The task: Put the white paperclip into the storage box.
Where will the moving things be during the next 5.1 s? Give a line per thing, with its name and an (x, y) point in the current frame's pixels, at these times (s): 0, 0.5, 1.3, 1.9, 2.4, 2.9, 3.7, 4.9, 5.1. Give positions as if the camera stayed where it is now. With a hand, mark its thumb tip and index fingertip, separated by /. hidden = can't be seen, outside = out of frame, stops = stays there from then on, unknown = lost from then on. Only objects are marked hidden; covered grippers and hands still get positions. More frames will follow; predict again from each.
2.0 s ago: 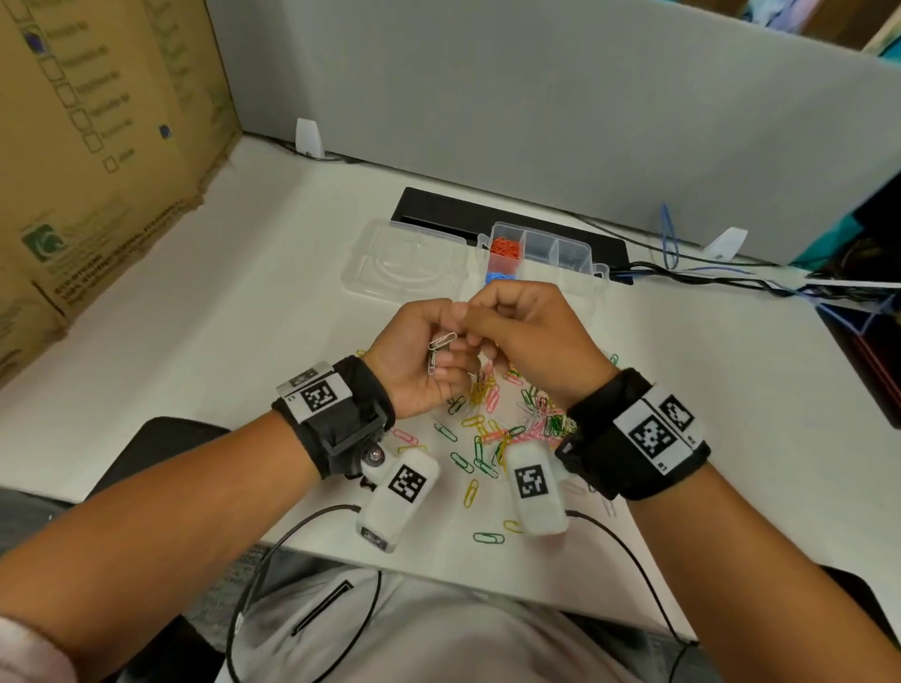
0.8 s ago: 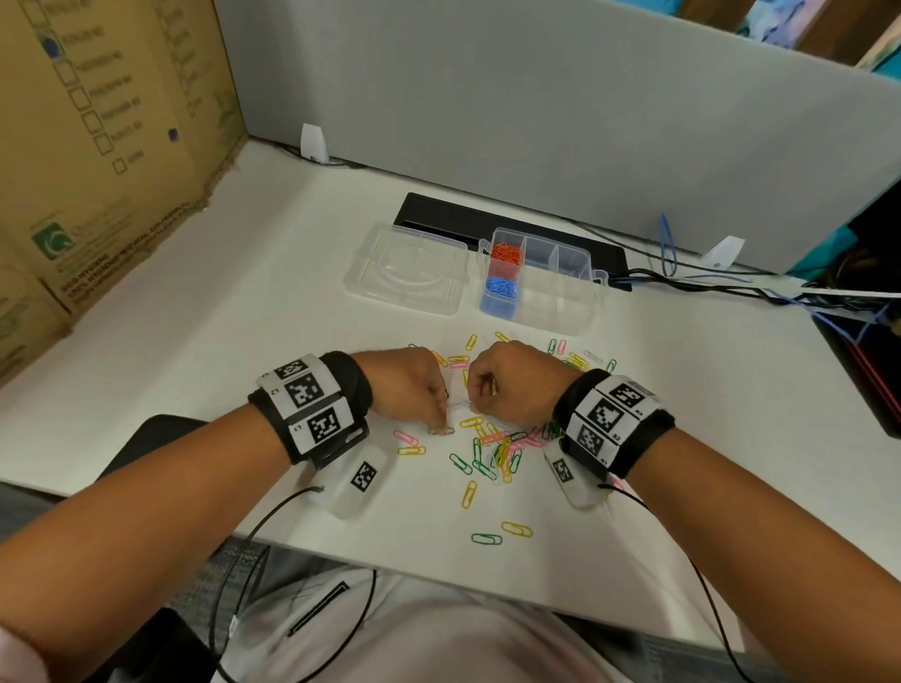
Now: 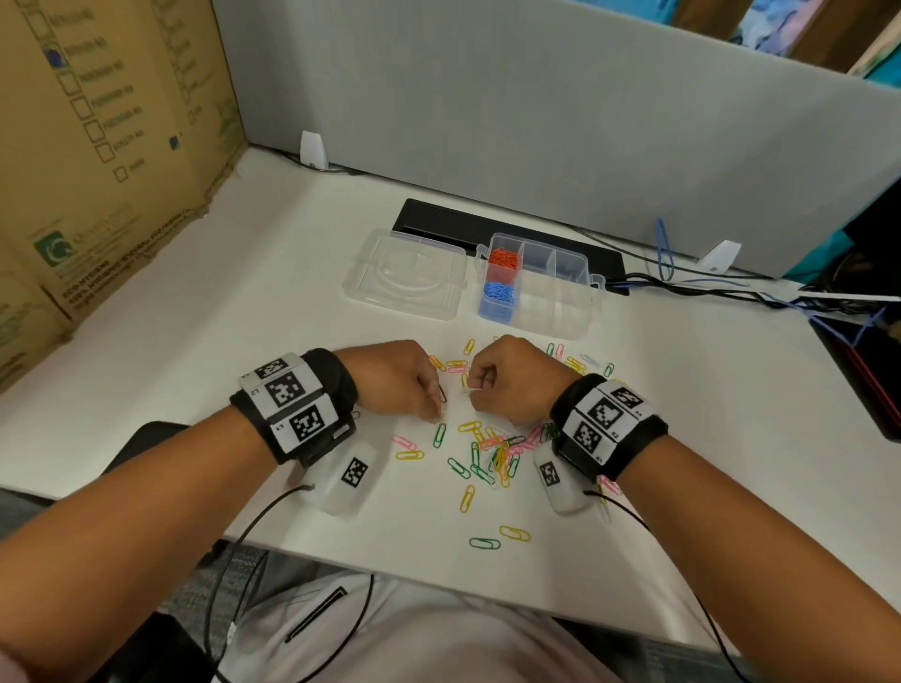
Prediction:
bunch of white paperclips: hidden (447, 378) hidden hidden hidden (475, 383) hidden hidden hidden
left hand: (443, 414)/(441, 417) (470, 355)/(489, 360) (486, 404)/(480, 408) (471, 416)/(462, 410) (463, 419)/(449, 413) (500, 371)/(502, 371) (530, 387)/(495, 411) (503, 402)/(495, 412) (507, 389)/(505, 396)
right hand: (472, 396)/(475, 396) (460, 359)/(462, 359) (527, 411)/(523, 415) (542, 470)/(514, 455) (501, 482)/(509, 486) (515, 392)/(516, 393) (549, 454)/(536, 459) (539, 417)/(534, 414) (519, 402)/(514, 387)

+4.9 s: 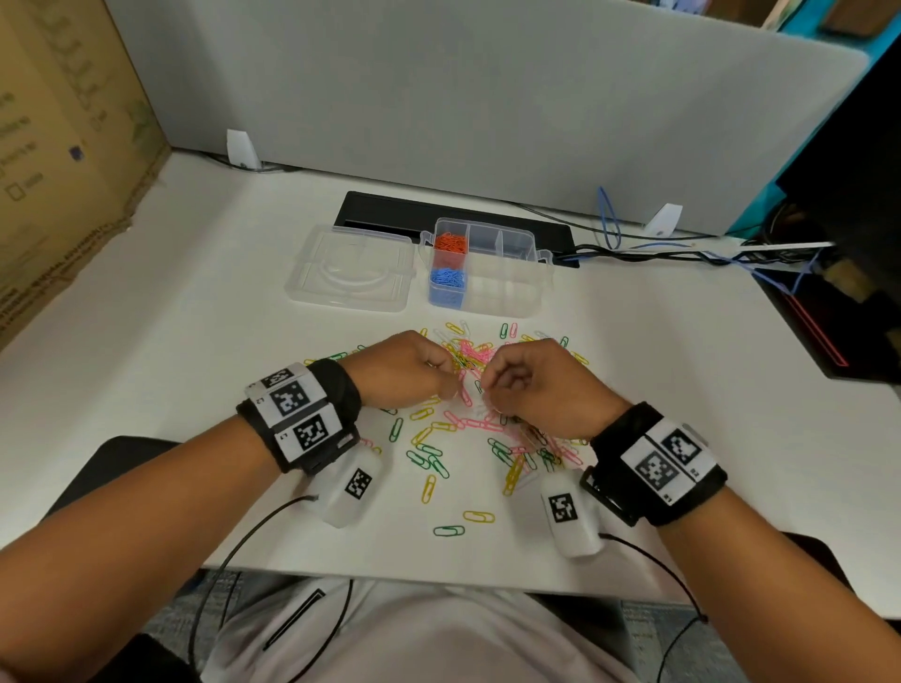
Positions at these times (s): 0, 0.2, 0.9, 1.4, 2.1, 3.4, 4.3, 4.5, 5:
bunch of white paperclips: hidden hidden hidden hidden (442, 391) (418, 392) (431, 347) (428, 351) (455, 278)
left hand: (456, 388)/(448, 399) (458, 375)/(457, 381) (471, 343)/(450, 369) (455, 338)/(438, 359) (470, 349)/(478, 374) (450, 331)/(435, 349) (447, 306)/(443, 324) (441, 312)/(445, 328) (504, 231)/(486, 242)
right hand: (492, 399)/(486, 396) (470, 386)/(462, 372) (487, 368)/(479, 376) (479, 406)/(473, 398) (469, 354)/(467, 356) (497, 419)/(496, 423) (459, 364)/(458, 378) (456, 345)/(455, 365) (559, 315)/(557, 329)

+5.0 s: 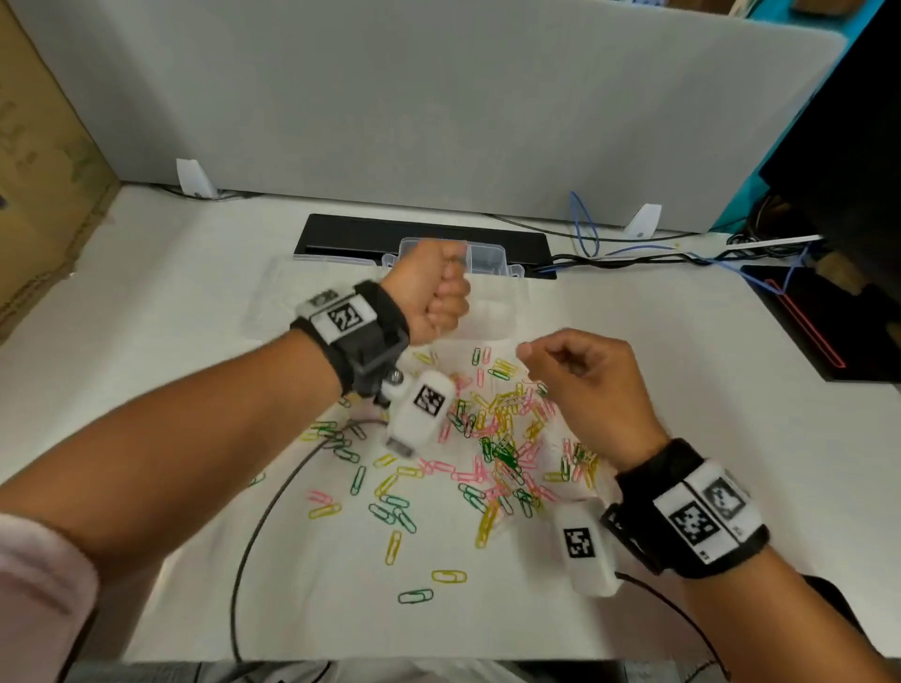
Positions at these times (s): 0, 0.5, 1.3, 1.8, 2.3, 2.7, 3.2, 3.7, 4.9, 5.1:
bunch of white paperclips: (419, 305) (442, 232) (458, 268) stops
bunch of white paperclips: hidden hidden hidden hidden hidden hidden (497, 376) hidden (518, 377) hidden
left hand: (464, 254)/(441, 270) (437, 183)/(436, 191) (445, 216)/(468, 201) (514, 321)/(521, 324) (486, 415)/(464, 397) (482, 396)/(474, 397) (491, 364)/(503, 365) (465, 343)/(485, 356) (533, 337)/(549, 352) (527, 333)/(516, 355)
right hand: (523, 347)/(522, 363) (527, 389)/(526, 402) (529, 390)/(527, 402) (554, 361)/(553, 375) (520, 396)/(508, 395) (526, 392)/(524, 400) (508, 359)/(503, 363) (532, 325)/(531, 332) (524, 343)/(530, 350) (557, 388)/(557, 393)

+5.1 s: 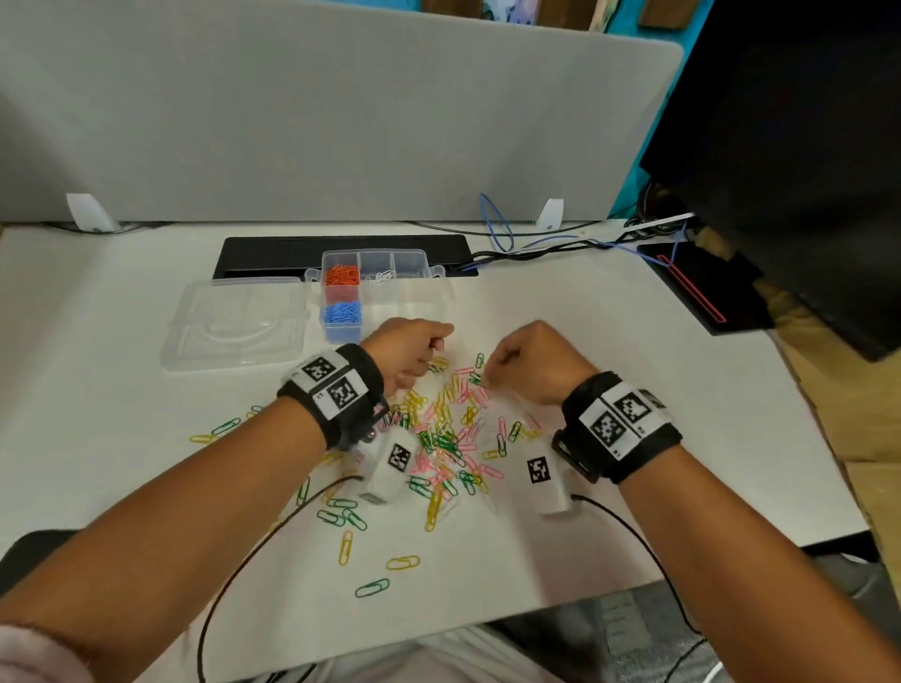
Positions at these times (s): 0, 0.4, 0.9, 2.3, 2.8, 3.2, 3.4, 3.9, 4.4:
bunch of white paperclips: hidden hidden hidden hidden (438, 393) (423, 385) (415, 381) (398, 373) hidden
left hand: (451, 327)/(442, 348) (451, 361)/(444, 370) (486, 362)/(485, 368) (470, 435)/(459, 427) (454, 370)/(471, 384) (472, 342)/(467, 365) (429, 345)/(438, 355) (420, 330)/(431, 363) (422, 364)/(400, 364)
right hand: (485, 373)/(484, 377) (494, 402)/(489, 410) (503, 368)/(500, 372) (495, 428)/(496, 423) (491, 386)/(485, 377) (526, 373)/(519, 366) (522, 390)/(520, 390) (437, 347)/(434, 346) (446, 368)/(446, 372)

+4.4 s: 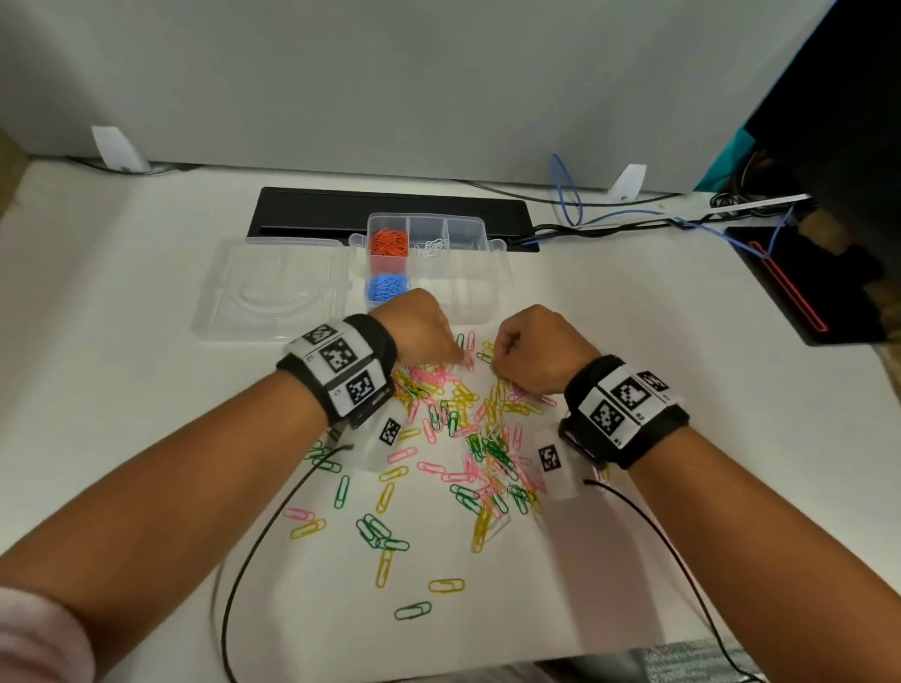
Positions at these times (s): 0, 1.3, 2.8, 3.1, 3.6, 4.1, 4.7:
left hand: (476, 357)/(449, 353) (455, 345)/(426, 373) (436, 367)/(454, 362) (480, 358)/(461, 391) (472, 444)/(472, 433) (463, 442)/(456, 445) (469, 394)/(459, 416)
right hand: (501, 362)/(501, 368) (481, 440)/(497, 444) (504, 399)/(494, 394) (491, 410)/(492, 414) (511, 396)/(515, 415) (493, 419)/(481, 421) (493, 371)/(492, 386)

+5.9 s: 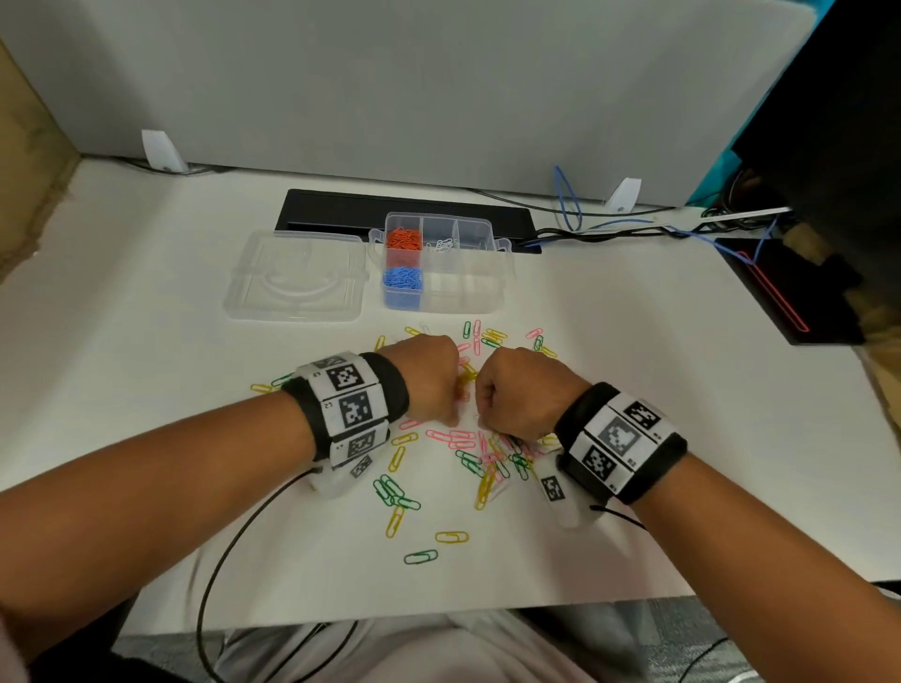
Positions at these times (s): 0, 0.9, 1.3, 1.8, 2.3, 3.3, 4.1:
bunch of white paperclips: hidden (422, 385) (443, 418) (456, 398) (448, 336) (437, 242) (437, 242)
left hand: (458, 418)/(440, 403) (458, 346)/(429, 366) (479, 375)/(492, 372) (477, 371)/(516, 363) (439, 287)/(438, 305) (424, 190)/(445, 183) (519, 424)/(522, 423)
right hand: (487, 415)/(487, 422) (479, 455)/(474, 466) (460, 373)/(460, 378) (469, 434)/(477, 440) (495, 385)/(495, 391) (512, 374)/(513, 383) (527, 435)/(541, 436)

